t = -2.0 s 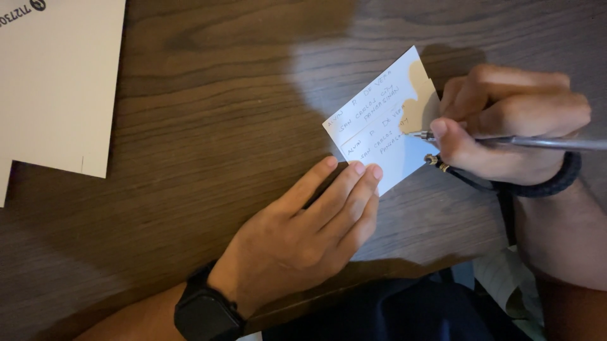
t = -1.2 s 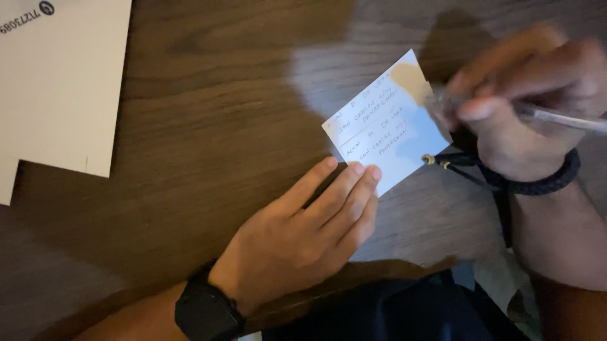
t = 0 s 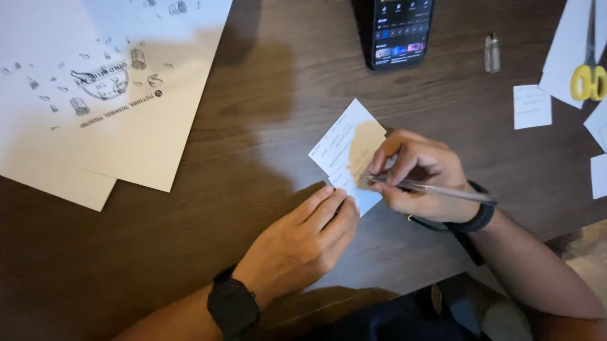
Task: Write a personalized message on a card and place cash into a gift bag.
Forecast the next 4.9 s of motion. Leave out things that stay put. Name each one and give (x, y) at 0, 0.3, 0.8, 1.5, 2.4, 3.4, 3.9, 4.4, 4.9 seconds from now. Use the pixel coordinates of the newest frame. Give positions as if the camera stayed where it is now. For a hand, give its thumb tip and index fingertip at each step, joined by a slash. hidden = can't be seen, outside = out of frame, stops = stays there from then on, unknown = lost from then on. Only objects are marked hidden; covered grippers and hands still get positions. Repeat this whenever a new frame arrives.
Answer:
clear ballpoint pen: (429, 189) (419, 186) (419, 183) (415, 185) (423, 184) (428, 183) (430, 183) stops
left hand: (347, 229)/(353, 208) (345, 228)/(354, 207) (345, 223)/(353, 201) (346, 216)/(353, 197) stops
right hand: (373, 189)/(393, 187) (366, 190)/(391, 189) (365, 187)/(395, 189) (362, 185)/(392, 192) (366, 179)/(398, 190) (370, 177)/(403, 189) (372, 175)/(406, 187) stops

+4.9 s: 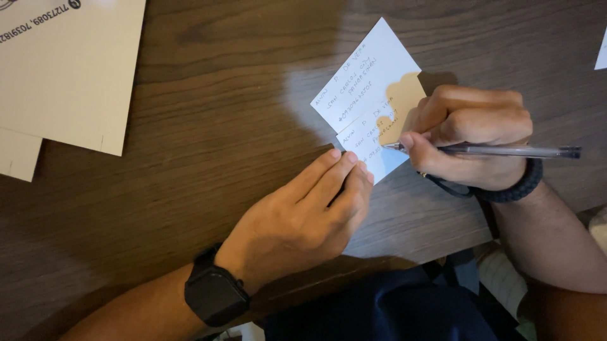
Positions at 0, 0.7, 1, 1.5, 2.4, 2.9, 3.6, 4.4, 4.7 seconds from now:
clear ballpoint pen: (482, 150) (485, 148) (492, 145) (489, 147) (494, 144) (498, 140) (503, 139) (512, 129) (510, 132)
right hand: (398, 135)/(438, 153) (401, 131)/(443, 152) (404, 131)/(446, 151) (403, 130)/(447, 150) (408, 125)/(452, 147) (412, 120)/(455, 144) (414, 119)/(459, 141) (422, 112)/(461, 134) (419, 115)/(459, 137)

